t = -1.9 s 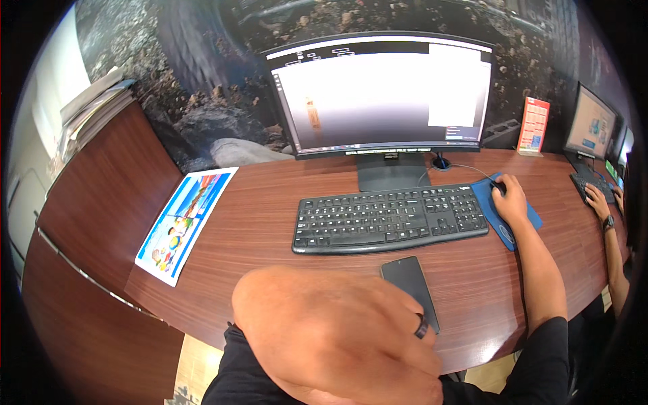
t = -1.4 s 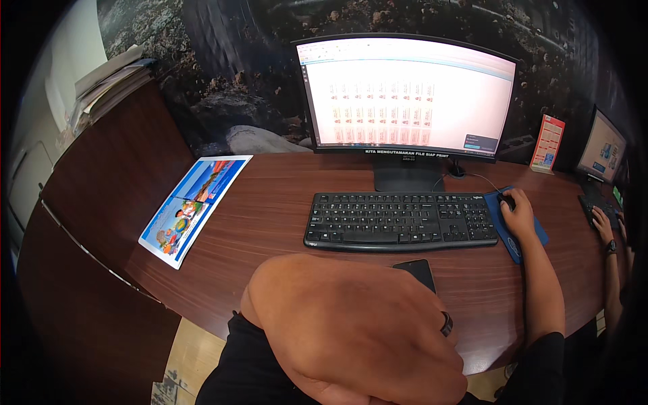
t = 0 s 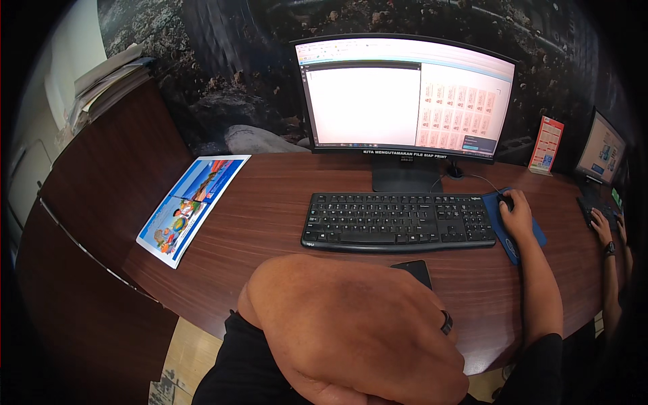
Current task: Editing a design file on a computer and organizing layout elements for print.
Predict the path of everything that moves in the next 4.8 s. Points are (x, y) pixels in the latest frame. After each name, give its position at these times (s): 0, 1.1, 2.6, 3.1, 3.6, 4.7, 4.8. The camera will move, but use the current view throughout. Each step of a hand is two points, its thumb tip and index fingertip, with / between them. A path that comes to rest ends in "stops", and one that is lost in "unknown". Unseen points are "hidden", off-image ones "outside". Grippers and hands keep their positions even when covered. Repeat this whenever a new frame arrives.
left hand: outside/(403, 382) outside/(438, 399) (340, 111)/(303, 81) (348, 110)/(305, 84) (404, 149)/(385, 121) (449, 345)/(470, 302) (441, 359)/(465, 318)

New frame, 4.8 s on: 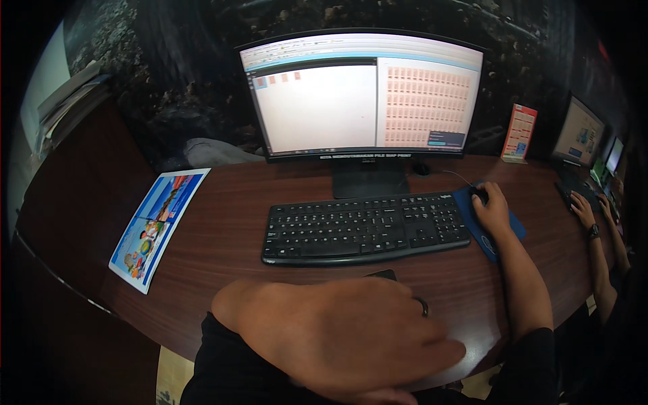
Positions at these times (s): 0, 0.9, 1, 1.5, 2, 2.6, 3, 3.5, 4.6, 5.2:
left hand: (411, 386)/(436, 341) (395, 395)/(434, 358) (395, 396)/(434, 358) (394, 398)/(432, 360) (393, 397)/(430, 360) (397, 395)/(433, 360) (392, 396)/(419, 362) (402, 379)/(453, 365) (393, 397)/(444, 379) (400, 401)/(433, 387)

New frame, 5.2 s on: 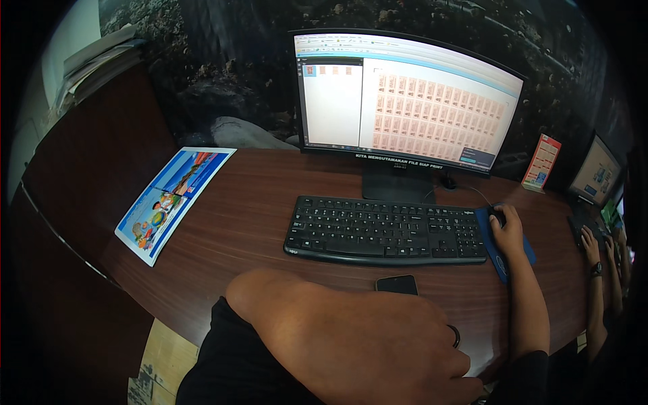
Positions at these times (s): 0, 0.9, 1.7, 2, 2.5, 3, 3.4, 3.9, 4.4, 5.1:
left hand: (427, 400)/(457, 388) (424, 404)/(454, 395) (411, 400)/(457, 377) (412, 400)/(451, 377) (415, 399)/(453, 375) (431, 400)/(461, 390) (369, 279)/(376, 240) (305, 233)/(285, 200) (321, 242)/(293, 195) (320, 252)/(296, 200)

